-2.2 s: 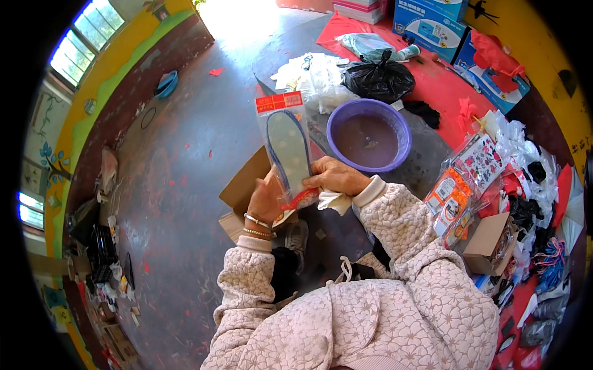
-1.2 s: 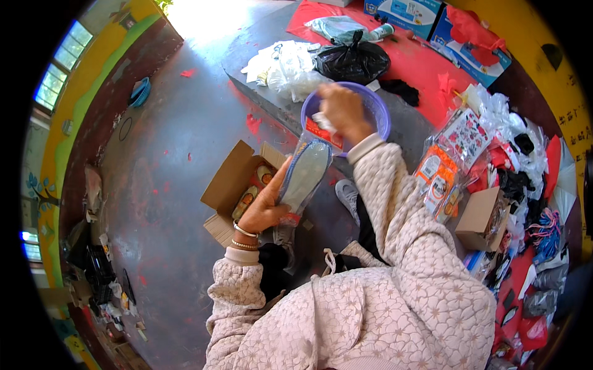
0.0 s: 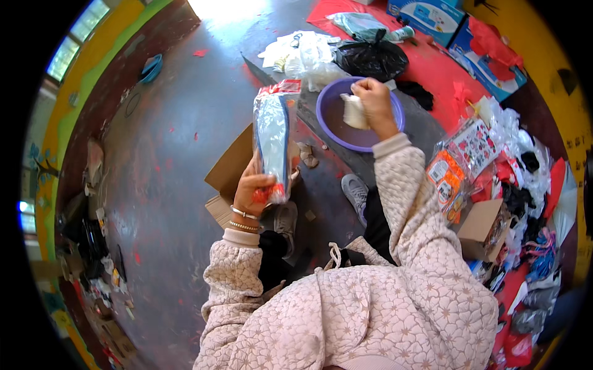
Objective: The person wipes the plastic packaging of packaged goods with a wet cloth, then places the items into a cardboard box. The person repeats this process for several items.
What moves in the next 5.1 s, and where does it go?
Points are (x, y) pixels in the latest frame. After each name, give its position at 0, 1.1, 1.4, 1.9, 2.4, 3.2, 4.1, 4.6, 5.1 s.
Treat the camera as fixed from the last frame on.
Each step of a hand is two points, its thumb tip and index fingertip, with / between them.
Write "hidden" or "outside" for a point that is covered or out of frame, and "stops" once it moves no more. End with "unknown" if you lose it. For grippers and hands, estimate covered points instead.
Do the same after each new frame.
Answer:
packaged insoles with red header: (274, 141) (262, 131) (286, 133) (288, 124) (286, 135) (306, 165) (239, 128) (244, 173) (266, 196)
white wiping cloth: (354, 111) (317, 157) (314, 165) (313, 158) (333, 140) (305, 131) (337, 111) (341, 150) (342, 164)
left hand: (275, 177)/(279, 138) (260, 166)/(281, 147) (261, 160)/(283, 155) (265, 147)/(282, 146) (293, 173)/(297, 151) (302, 193)/(302, 147) (248, 174)/(249, 140) (231, 196)/(236, 180) (249, 209)/(253, 201)
right hand: (346, 89)/(345, 86) (296, 138)/(267, 125) (287, 152)/(273, 143) (289, 142)/(286, 135) (316, 108)/(324, 118) (307, 113)/(306, 103) (342, 86)/(344, 81) (333, 123)/(333, 121) (342, 146)/(338, 141)

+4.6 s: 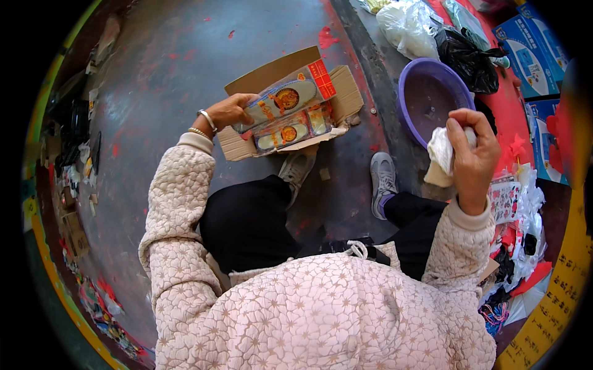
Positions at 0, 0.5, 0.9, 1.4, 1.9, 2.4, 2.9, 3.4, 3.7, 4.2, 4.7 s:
packaged insoles with red header: (281, 100) (286, 132) (291, 133) (290, 134) (304, 104) (305, 100) (276, 117) (286, 111) (289, 103) (297, 99) (298, 101)
white wiping cloth: (442, 155) (438, 174) (426, 172) (420, 172) (417, 174) (413, 175) (405, 179) (397, 176) (394, 184) stops
left hand: (253, 121)/(266, 104) (261, 140)/(268, 131) (267, 137)/(269, 128) (260, 144)/(262, 132) (299, 126)/(293, 125) (308, 118)/(303, 121) (260, 129)/(255, 122) (261, 119)/(260, 117) (258, 117)/(258, 116) (286, 116)/(295, 102) (285, 114)/(303, 102)
right hand: (453, 121)/(453, 118) (445, 152)/(448, 145) (432, 153)/(434, 144) (428, 153)/(430, 144) (424, 155)/(427, 148) (418, 157)/(423, 150) (411, 164)/(414, 154) (404, 165)/(405, 156) stops

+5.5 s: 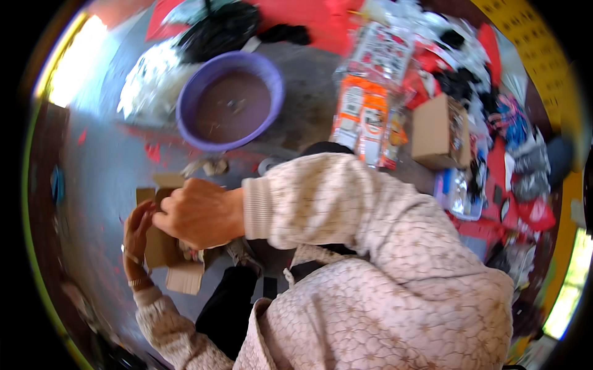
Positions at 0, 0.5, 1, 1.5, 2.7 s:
white wiping cloth: hidden hidden (381, 161) (405, 166) (377, 166)
packaged insoles with yellow print: (394, 134) (394, 134) (391, 128) (407, 135) (355, 131)
left hand: (150, 209)/(153, 200) (188, 202)/(184, 187) (205, 171)/(205, 161) (208, 173)/(208, 164) (212, 193)/(211, 177)
right hand: (187, 223)/(184, 214) (351, 117)/(354, 125) (384, 144)/(394, 143) (405, 148)/(407, 145) (375, 151)/(380, 138)

